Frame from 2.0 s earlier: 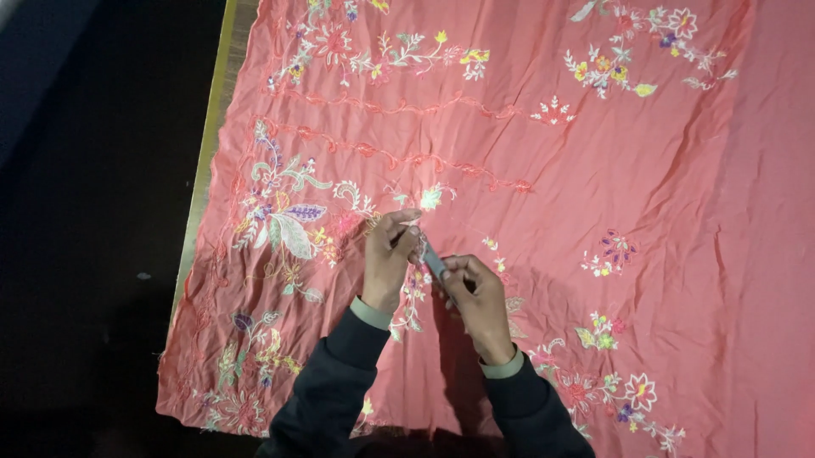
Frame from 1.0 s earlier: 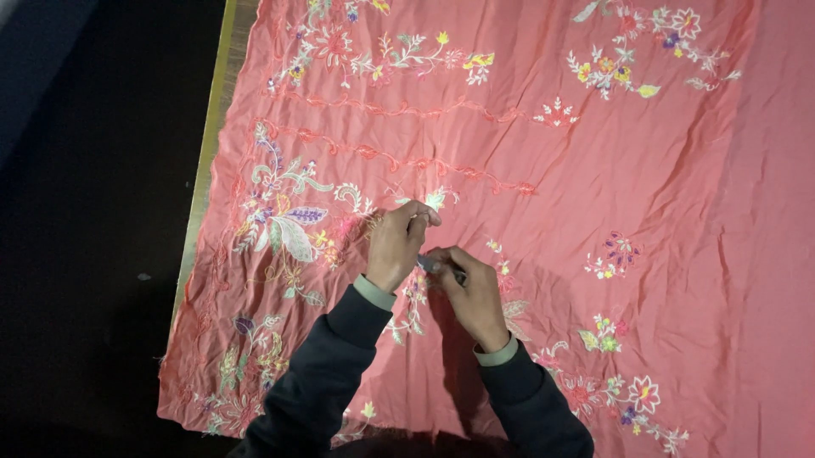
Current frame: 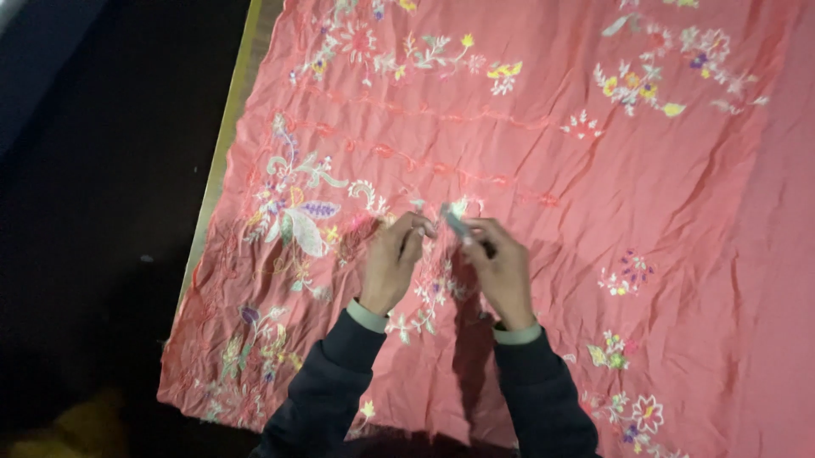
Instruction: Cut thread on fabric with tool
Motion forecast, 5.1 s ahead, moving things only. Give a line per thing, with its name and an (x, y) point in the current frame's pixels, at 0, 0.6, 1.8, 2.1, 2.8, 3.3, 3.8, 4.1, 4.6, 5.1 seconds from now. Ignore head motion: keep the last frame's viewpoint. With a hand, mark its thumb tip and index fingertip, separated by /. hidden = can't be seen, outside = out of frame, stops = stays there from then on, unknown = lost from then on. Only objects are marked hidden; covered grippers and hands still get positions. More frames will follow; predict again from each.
metal thread snips: (460, 228) (523, 262) (509, 290) (549, 282) (542, 258) (484, 218) (509, 232) (496, 214) (457, 187) (460, 199)
bunch of loose threads: (423, 230) (423, 295) (468, 260) (479, 237) (494, 263) (474, 260) (455, 227) (446, 212) (442, 203) (413, 198)
left hand: (419, 230)/(435, 231) (430, 300)/(423, 297) (476, 259)/(475, 255) (475, 239)/(478, 237) (498, 264)/(493, 263) (476, 258)/(482, 257) (448, 204)/(445, 201) (448, 219)/(446, 207) (446, 202)/(443, 201) (419, 196)/(420, 193)
right hand: (466, 240)/(462, 224) (527, 277)/(533, 266) (521, 307)/(518, 292) (553, 300)/(556, 286) (545, 274)/(548, 259) (489, 229)/(490, 212) (515, 247)/(516, 235) (502, 233)/(506, 212) (467, 199)/(464, 180) (473, 215)/(468, 197)

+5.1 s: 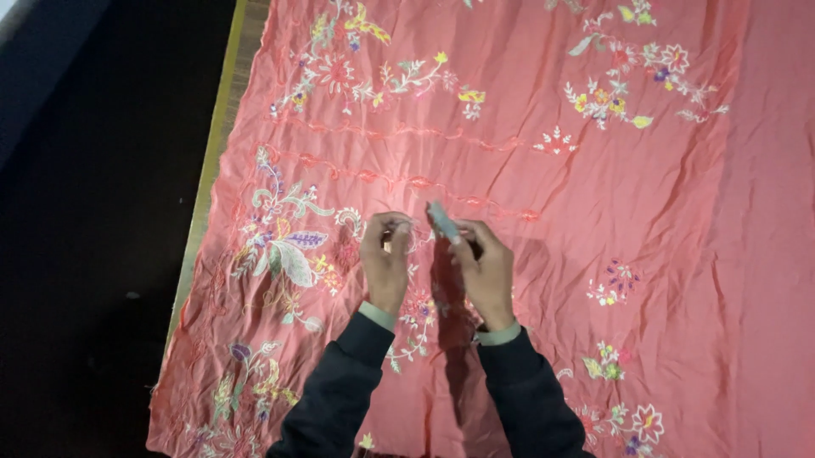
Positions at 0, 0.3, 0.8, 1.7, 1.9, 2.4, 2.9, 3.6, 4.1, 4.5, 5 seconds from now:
metal thread snips: (446, 224) (410, 233) (456, 235) (431, 240) (425, 247) (432, 245) (385, 249) (359, 272) (312, 233) (344, 228) (430, 260)
bunch of loose threads: (400, 225) (389, 230) (412, 253) (409, 266) (401, 271) (374, 258) (347, 245) (319, 237) (280, 223) (280, 242) (331, 259)
left hand: (405, 223)/(406, 220) (392, 227)/(390, 223) (415, 255)/(412, 238) (413, 268)/(416, 264) (398, 273)/(407, 268) (365, 248)/(365, 248) (351, 246)/(351, 245) (325, 238)/(330, 234) (279, 220)/(285, 220) (282, 239)/(286, 238) (332, 257)/(344, 254)
right hand: (459, 238)/(453, 222) (414, 236)/(406, 225) (466, 246)/(464, 236) (441, 251)/(439, 233) (437, 259)/(432, 242) (440, 261)/(441, 246) (394, 266)/(393, 249) (365, 276)/(364, 265) (321, 242)/(316, 225) (354, 243)/(352, 232) (434, 280)/(433, 271)

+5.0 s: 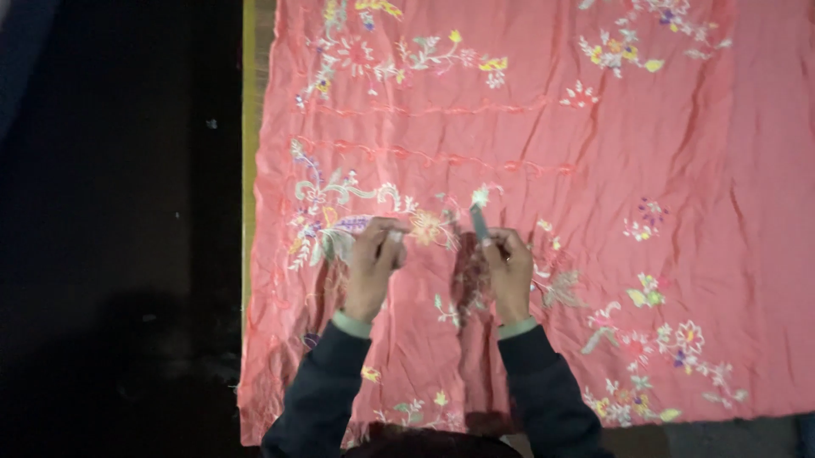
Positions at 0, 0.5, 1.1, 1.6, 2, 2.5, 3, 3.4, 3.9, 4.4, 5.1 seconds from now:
metal thread snips: (480, 225) (500, 238) (461, 206) (451, 233) (491, 223) (472, 258) (471, 286) (448, 224) (511, 238) (518, 239) (478, 236)
bunch of loose threads: (395, 237) (441, 219) (431, 222) (408, 239) (425, 250) (444, 263) (435, 255) (423, 245) (451, 238) (433, 234) (460, 248)
left hand: (395, 235)/(407, 230) (445, 221)/(444, 218) (444, 220)/(445, 219) (422, 231)/(420, 229) (437, 250)/(437, 254) (450, 261)/(450, 263) (442, 254)/(443, 253) (426, 244)/(429, 239) (458, 239)/(455, 231) (442, 233)/(446, 236) (468, 241)/(465, 239)
right hand: (488, 243)/(485, 235) (502, 252)/(500, 246) (475, 211)/(470, 205) (464, 234)/(455, 223) (504, 233)/(498, 223) (487, 262)/(478, 247) (486, 280)/(472, 275) (460, 234)/(450, 217) (526, 249)/(522, 235) (528, 252)/(526, 238) (492, 241)/(482, 230)

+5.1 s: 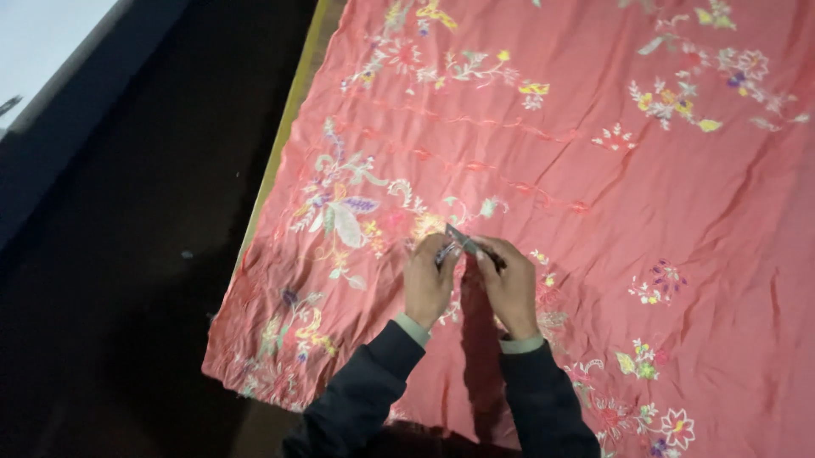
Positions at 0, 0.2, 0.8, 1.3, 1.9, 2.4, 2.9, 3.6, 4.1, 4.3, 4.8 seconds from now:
metal thread snips: (465, 243) (464, 279) (448, 277) (409, 208) (411, 204) (408, 203) (418, 208) (389, 194) (359, 206) (334, 165) (387, 192)
bunch of loose threads: (447, 251) (444, 256) hidden hidden hidden hidden hidden hidden hidden (299, 186) (316, 180)
left hand: (456, 246)/(455, 244) (454, 257)/(457, 256) (357, 197)/(367, 197) (380, 203)/(378, 200) (376, 199)/(380, 195) (348, 202)/(362, 190) (370, 201)/(370, 201) (351, 206)/(359, 210) (322, 196)/(334, 196) (297, 186)/(309, 186) (347, 186)/(337, 166)
right hand: (477, 251)/(471, 238) (464, 280)/(455, 268) (459, 290)/(458, 278) (417, 218)/(419, 207) (418, 219)/(422, 208) (414, 218)/(418, 207) (424, 222)/(428, 213) (396, 208)/(398, 191) (367, 216)/(365, 203) (335, 176)/(337, 166) (393, 208)/(394, 193)

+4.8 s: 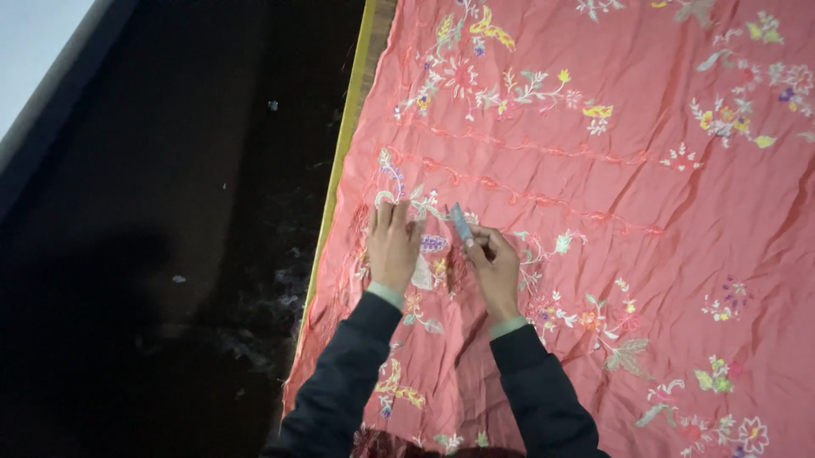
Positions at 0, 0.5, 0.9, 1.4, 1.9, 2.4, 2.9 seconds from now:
metal thread snips: (462, 226) (448, 199) (445, 192) (420, 191) (410, 219) (410, 226) (404, 213)
bunch of loose threads: (390, 221) (392, 210) (401, 203) (400, 216) (380, 217) (374, 232) (372, 235)
left hand: (418, 223)/(408, 203) (413, 208)/(410, 206) (407, 202)/(411, 200) (415, 209)/(416, 206) (382, 214)/(382, 211) (376, 228)/(375, 223) (374, 231)/(373, 227)
right hand: (471, 244)/(470, 227) (457, 212)/(457, 213) (456, 205)/(456, 206) (430, 200)/(432, 193) (421, 229)/(420, 223) (420, 235)/(415, 224) (414, 222)/(407, 212)

